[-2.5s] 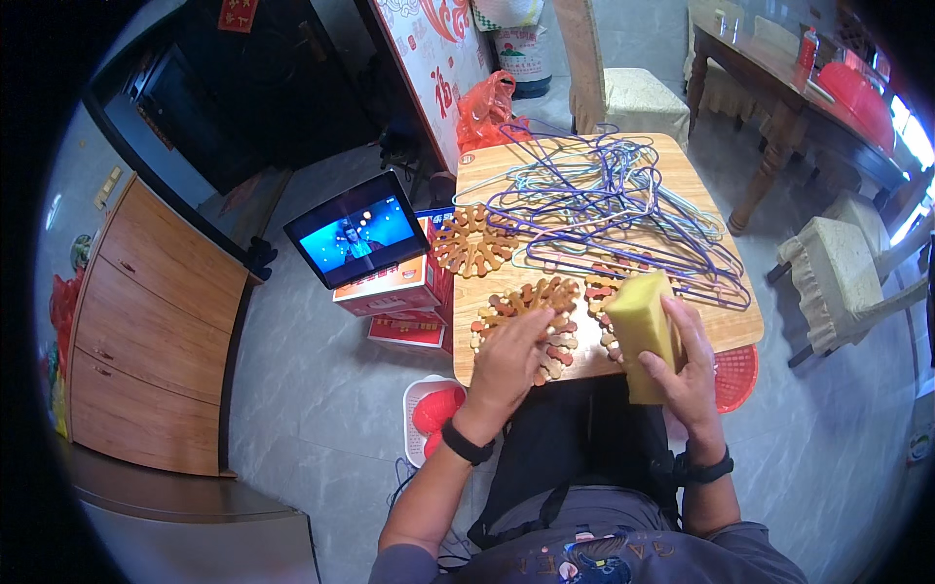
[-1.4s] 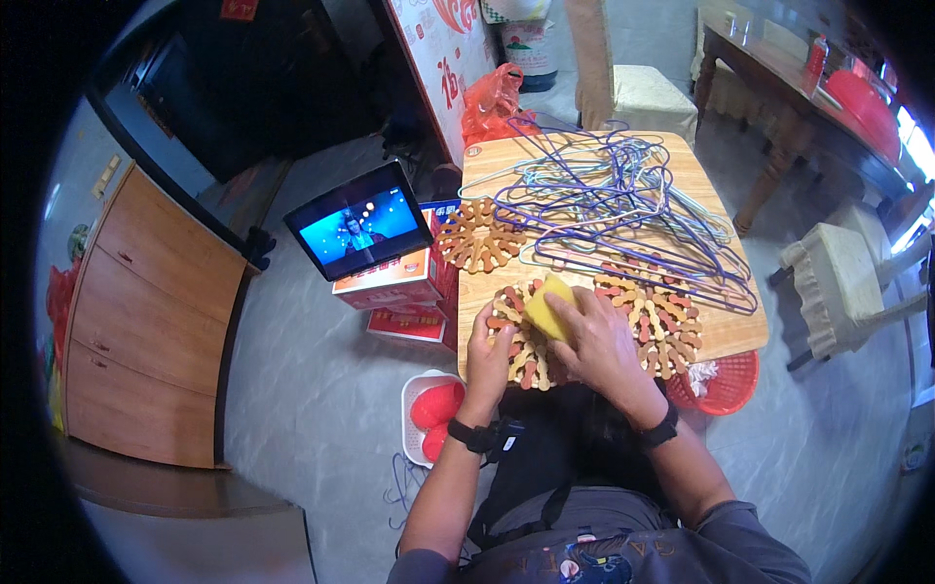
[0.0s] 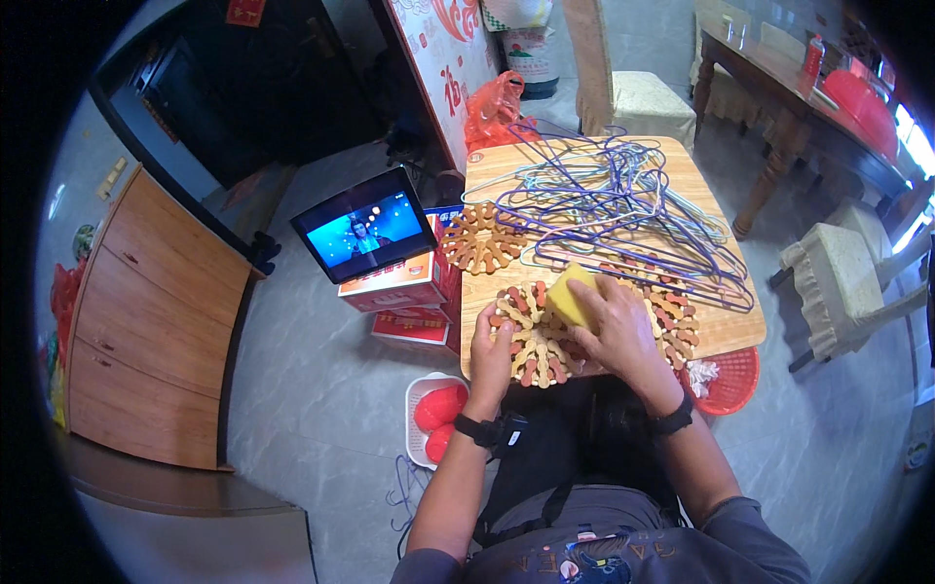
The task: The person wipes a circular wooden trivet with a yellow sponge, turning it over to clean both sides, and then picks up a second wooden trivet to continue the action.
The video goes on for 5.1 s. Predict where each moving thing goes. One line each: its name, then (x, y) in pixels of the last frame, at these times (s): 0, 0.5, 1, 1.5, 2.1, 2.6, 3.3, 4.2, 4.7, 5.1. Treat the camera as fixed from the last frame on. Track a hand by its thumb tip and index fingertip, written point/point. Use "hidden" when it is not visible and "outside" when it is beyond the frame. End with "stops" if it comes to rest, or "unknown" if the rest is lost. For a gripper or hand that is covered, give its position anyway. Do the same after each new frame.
yellow sponge: (574, 296) (565, 355) (548, 323) (556, 331) (551, 361) (545, 298) (557, 343) (549, 317) (540, 353) (568, 301)
right hand: (577, 328)/(577, 283) (580, 385)/(565, 342) (559, 352)/(547, 312) (567, 364)/(555, 319) (567, 392)/(552, 356) (544, 326)/(538, 277) (569, 375)/(555, 330) (561, 351)/(549, 304) (560, 384)/(540, 342) (572, 334)/(567, 289)

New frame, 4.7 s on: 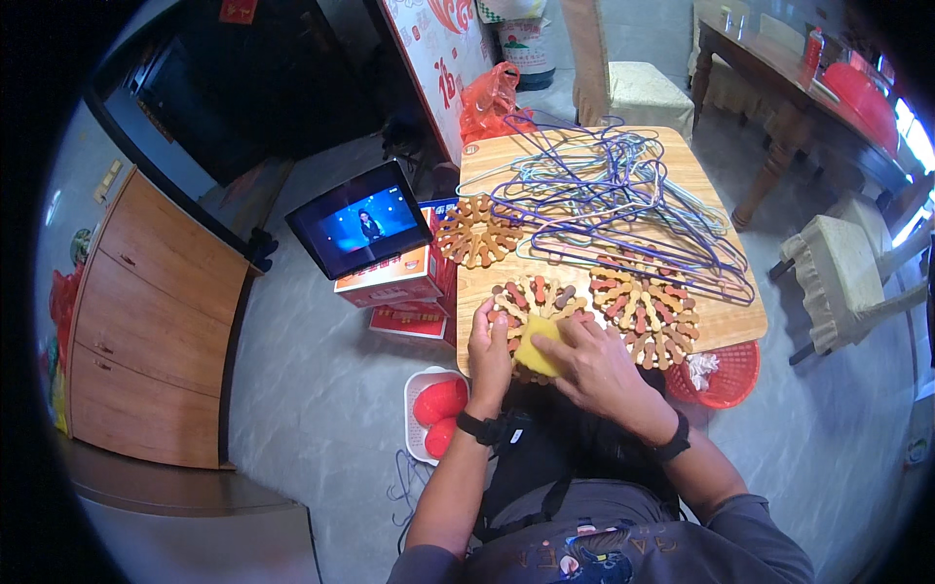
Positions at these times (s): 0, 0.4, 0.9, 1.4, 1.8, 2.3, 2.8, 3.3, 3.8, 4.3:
yellow sponge: (539, 346) (568, 293) (549, 365) (541, 336) (574, 321) stops
round multicolored wooden trivet: (541, 328) (544, 328) (542, 326) (541, 327) (509, 314) (528, 326) stops
left hand: (503, 315)/(499, 300) (504, 311)/(500, 296) (503, 314)/(500, 299) (503, 314)/(498, 297) (459, 313)/(455, 294) (461, 250)/(473, 232) (502, 258)/(512, 246) (495, 268)/(490, 236) (488, 279)/(474, 236) (502, 343)/(489, 308)
right hand: (560, 377)/(540, 335) (572, 327)/(567, 281) (568, 397)/(548, 355) (556, 368)/(541, 326) (572, 351)/(576, 302) (565, 353)/(566, 305) (569, 356)/(568, 308) stops

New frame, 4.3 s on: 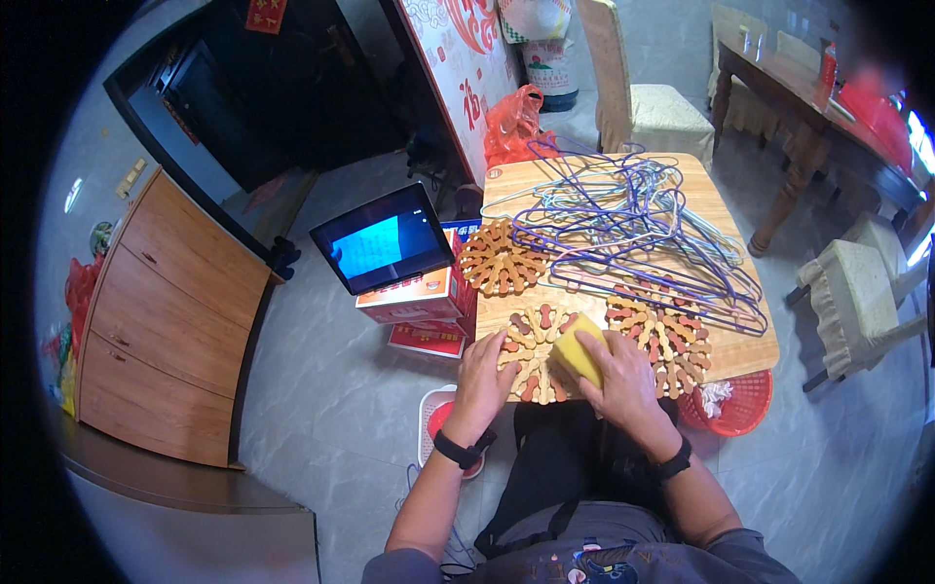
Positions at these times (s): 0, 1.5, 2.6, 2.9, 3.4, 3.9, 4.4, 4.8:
yellow sponge: (581, 349) (566, 358) (581, 328) (570, 371) (560, 361) (577, 322) (567, 381) (564, 331)
round multicolored wooden trivet: (542, 353) (565, 352) stops
left hand: (515, 367)/(503, 333) (535, 356)/(533, 332) stops
right hand: (583, 378)/(584, 333) (580, 386)/(567, 349) (586, 360)/(585, 318) (583, 401)/(572, 363) (574, 392)/(563, 352) (582, 357)/(578, 314) (585, 409)/(570, 376) (576, 362)/(569, 322)

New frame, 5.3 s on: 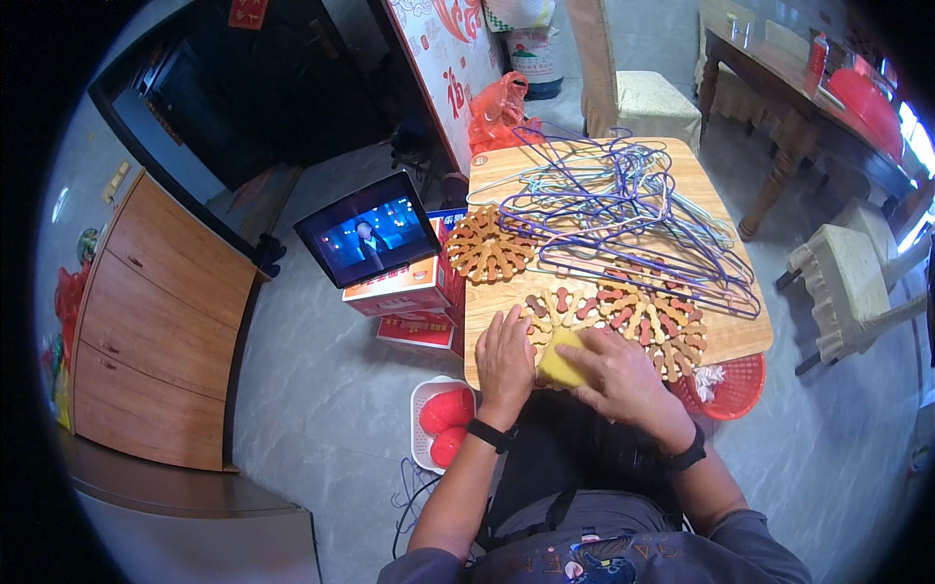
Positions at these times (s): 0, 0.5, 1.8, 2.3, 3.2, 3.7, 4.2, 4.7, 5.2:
yellow sponge: (564, 358) (554, 338) (569, 353) (555, 334) (572, 338) (583, 362) (621, 346) (632, 337) (638, 327)
left hand: (528, 345)/(526, 317) (527, 345)/(526, 319) (528, 345)/(526, 318) (526, 344)/(524, 318) (528, 344)/(525, 317) (528, 343)/(523, 315) (580, 404)/(578, 352) (553, 394)/(564, 356) (530, 349)/(522, 319)
right hand: (578, 387)/(565, 345) (570, 366)/(559, 330) (580, 382)/(571, 345) (566, 363)/(558, 325) (581, 368)/(576, 329) (585, 393)/(583, 344) (620, 358)/(632, 309) (633, 335)/(642, 296) (637, 338)/(652, 284)

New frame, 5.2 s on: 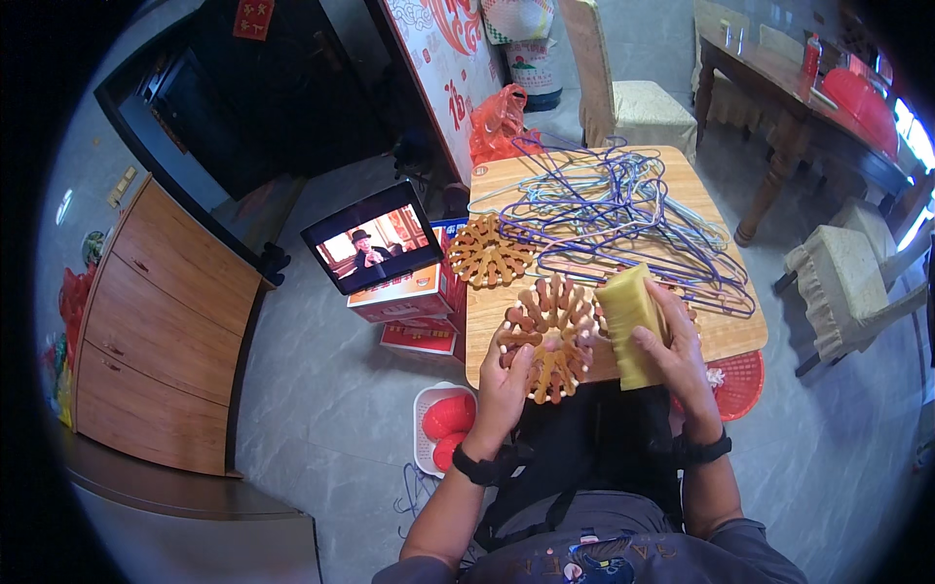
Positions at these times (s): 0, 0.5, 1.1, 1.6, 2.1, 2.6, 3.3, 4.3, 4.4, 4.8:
yellow sponge: (633, 326) (579, 316) (550, 361) (543, 368) (565, 323) (556, 339) (546, 379) (559, 382) (566, 361) (551, 379)
left hand: (529, 348)/(522, 320) (526, 343)/(512, 314) (516, 335)/(510, 316) stops
right hand: (632, 336)/(645, 284) (575, 335)/(583, 288) (561, 386)/(551, 346) (558, 397)/(543, 359) (569, 352)/(569, 311) (561, 370)/(558, 330) (559, 409)/(547, 371) (567, 414)/(561, 370) (572, 395)/(570, 350) (558, 409)/(554, 364)

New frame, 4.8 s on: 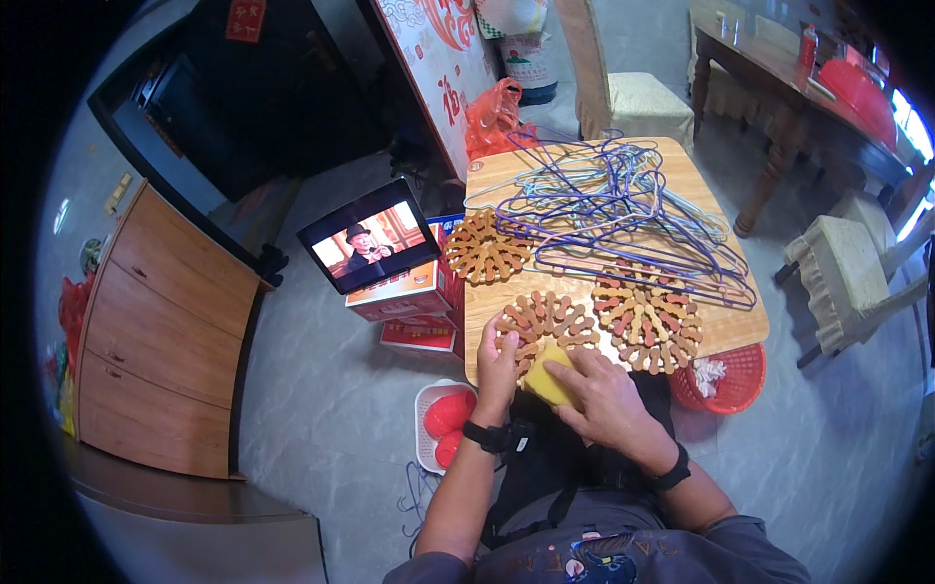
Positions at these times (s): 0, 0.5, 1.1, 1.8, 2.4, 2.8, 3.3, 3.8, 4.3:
yellow sponge: (551, 375) (605, 342) (613, 332) (625, 318) (578, 317) (559, 371) (552, 330) (576, 350) (559, 377)
left hand: (514, 334)/(507, 311) (546, 370)/(533, 334) (567, 392)/(573, 344) (525, 356)/(514, 318) (528, 357)/(526, 334) (525, 355)/(525, 337) (524, 351)/(525, 336) stops
right hand: (559, 405)/(553, 360) (603, 361)/(616, 311) unknown

